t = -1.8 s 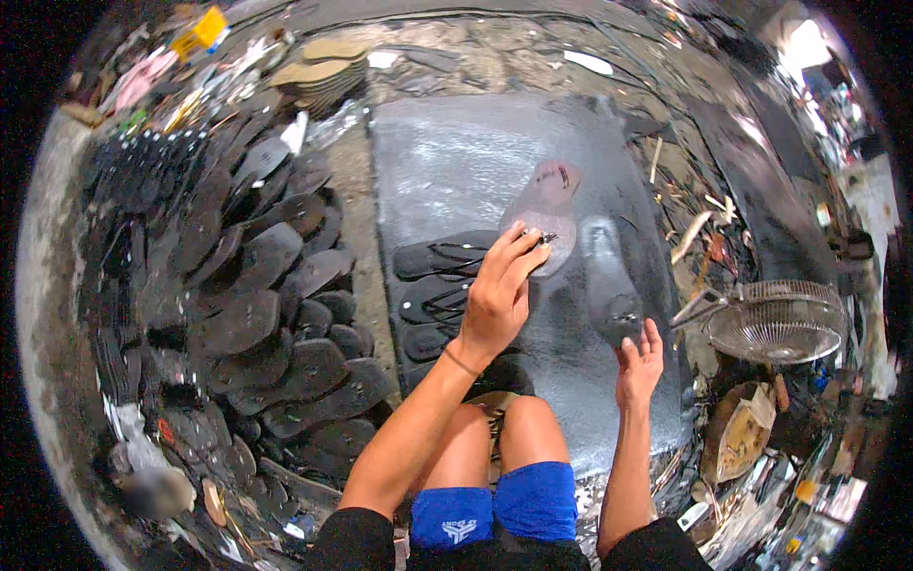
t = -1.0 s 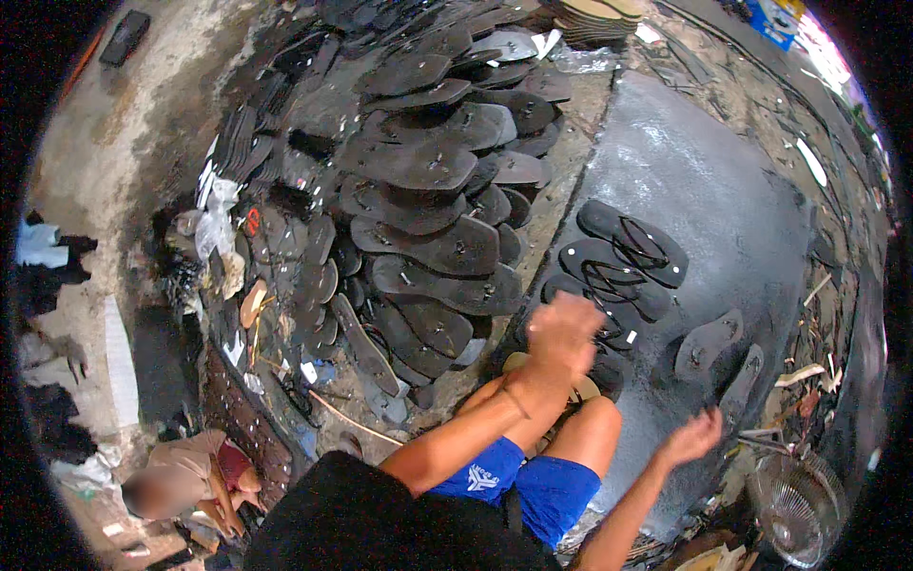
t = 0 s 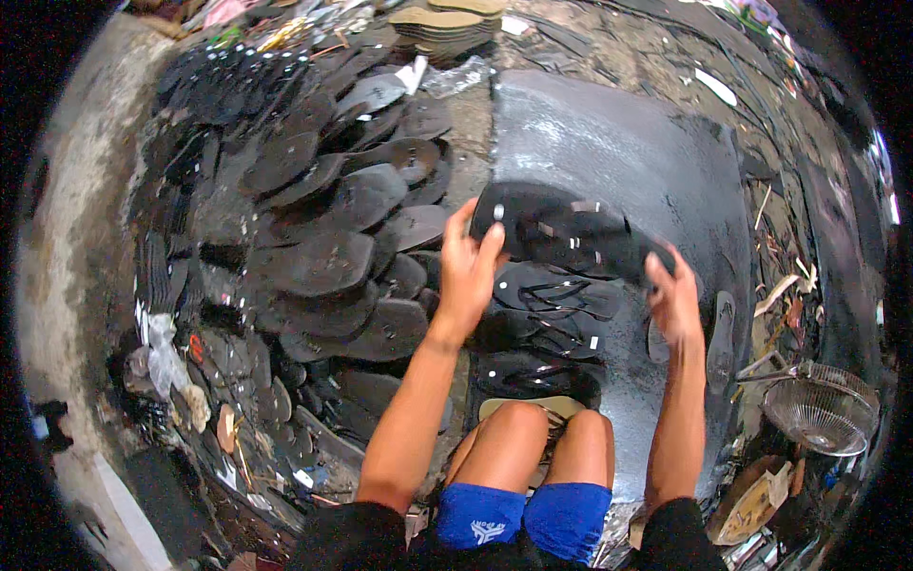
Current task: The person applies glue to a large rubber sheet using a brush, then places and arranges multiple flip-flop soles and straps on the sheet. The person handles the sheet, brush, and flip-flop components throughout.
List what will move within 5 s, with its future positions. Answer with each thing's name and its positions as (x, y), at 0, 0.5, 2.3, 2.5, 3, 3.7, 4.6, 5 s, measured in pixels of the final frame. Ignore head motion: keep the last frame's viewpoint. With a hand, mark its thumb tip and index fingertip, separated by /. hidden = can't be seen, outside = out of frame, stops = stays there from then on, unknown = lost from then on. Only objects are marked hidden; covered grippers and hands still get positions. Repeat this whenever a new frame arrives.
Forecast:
black flip-flop: (571, 233) (563, 208) (553, 207) stops
black flip-flop: hidden hidden hidden (307, 115) (307, 115) (307, 115) (296, 129) (218, 128)
left hand: (492, 231)/(472, 206) (513, 212)/(489, 199) (518, 178)/(506, 160) (525, 176)/(518, 167) (316, 166)/(273, 162) (517, 239)/(498, 175) (358, 113)/(346, 89) (265, 57)/(259, 53)
right hand: (641, 261)/(640, 244) (609, 217)/(624, 214) (605, 195)/(626, 192) (610, 203)/(636, 203) (607, 206)/(634, 205) (633, 213)/(638, 210) (546, 238)/(552, 203) (551, 240)/(552, 204)

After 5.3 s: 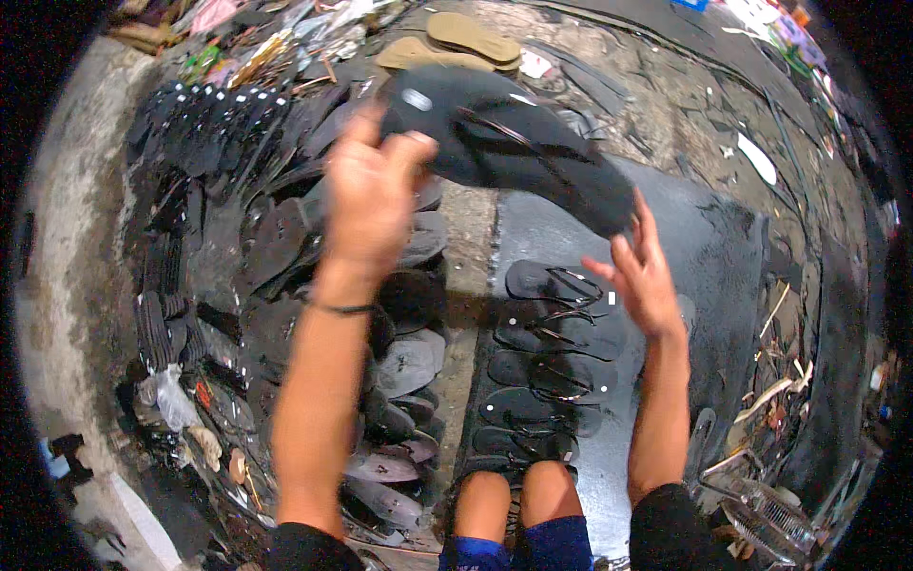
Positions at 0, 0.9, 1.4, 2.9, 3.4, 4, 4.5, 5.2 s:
black flip-flop: (686, 321) (686, 321) (606, 320) (578, 200) (573, 191) stops
black flip-flop: (699, 443) (699, 443) (699, 443) (699, 443) (699, 443) (651, 441) outside outside
black flip-flop: (506, 146) (563, 244) (569, 238) stops
left hand: (407, 142)/(399, 106) (511, 234)/(493, 217) (575, 276)/(569, 230) (524, 194)/(503, 179) (526, 316)/(516, 293) (440, 567)/(430, 550) outside outside
right hand: (616, 245)/(623, 209) (617, 294)/(656, 280) (626, 409)/(632, 368) (622, 218)/(649, 215) (623, 349)/(625, 350) (648, 469)/(668, 453) (419, 560)/(412, 523) outside

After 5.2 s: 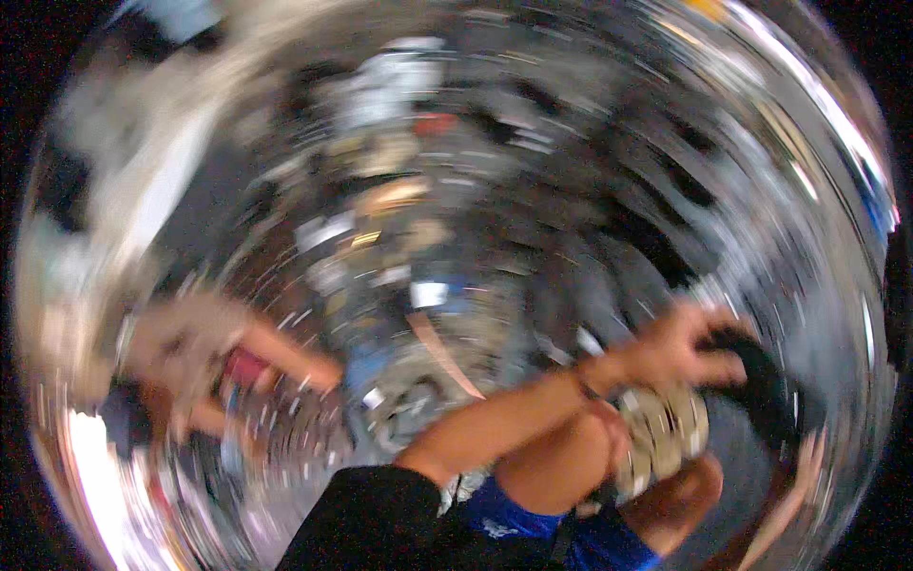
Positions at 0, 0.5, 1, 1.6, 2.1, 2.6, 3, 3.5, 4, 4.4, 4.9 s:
black flip-flop: (760, 385) (734, 511) (725, 474) (656, 520) (650, 512) (649, 520) (656, 518) stops
black flip-flop: hidden (634, 283) (634, 283) (634, 283) (634, 283) (634, 283) (634, 283) (630, 280) (656, 299) (652, 309) (622, 302)
left hand: (731, 386)/(746, 342) (726, 474)/(734, 459) (702, 453)/(701, 440) (647, 500)/(648, 482) (635, 488)/(638, 469) (659, 476)/(663, 469) (576, 350)/(580, 301) (571, 362)/(565, 314) (592, 368)/(586, 317) (616, 377)/(640, 351) (597, 366)/(617, 349)
right hand: (789, 452)/(812, 422) (744, 566)/(752, 557) (665, 546)/(672, 544) (674, 547)/(677, 542) (665, 533)/(670, 534) (665, 537)/(672, 537) (698, 514)/(708, 504) (658, 311)/(669, 311) (686, 327)/(694, 329) (673, 336)/(678, 348) (650, 321)/(662, 322)

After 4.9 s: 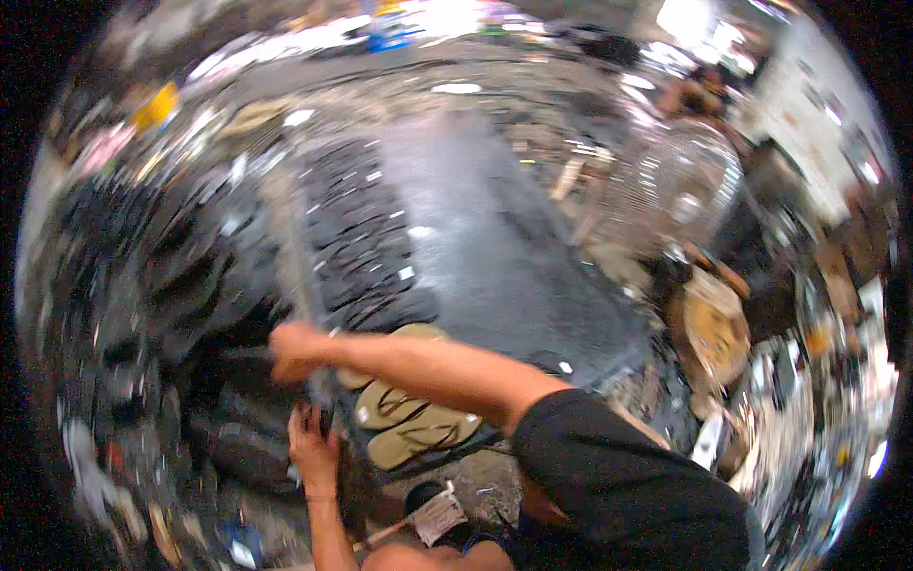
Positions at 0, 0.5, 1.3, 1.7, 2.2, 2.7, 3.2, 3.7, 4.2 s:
black flip-flop: (264, 393) (348, 342) (518, 351) (508, 353) stops
black flip-flop: (264, 414) (264, 414) (264, 414) (264, 414) (266, 395) (491, 283) (501, 315) stops
black flip-flop: (233, 449) (233, 449) (233, 449) (233, 449) (233, 449) (233, 449) (233, 449) (233, 449) (247, 523)
left hand: (330, 433)/(314, 411) (353, 352)/(328, 313) (472, 371)/(450, 361) (476, 369)/(463, 354) (323, 402)/(299, 382) (448, 305)/(422, 278) (463, 333)/(442, 326) (325, 428)/(289, 385) (312, 559)/(275, 546)
right hand: (282, 373)/(293, 358) (333, 300)/(333, 309) (555, 329)/(563, 317) (556, 334)/(573, 314) (470, 342)/(453, 309) (554, 254)/(543, 244) (542, 296)/(549, 284) (498, 261)/(501, 232) (294, 420)/(312, 409)

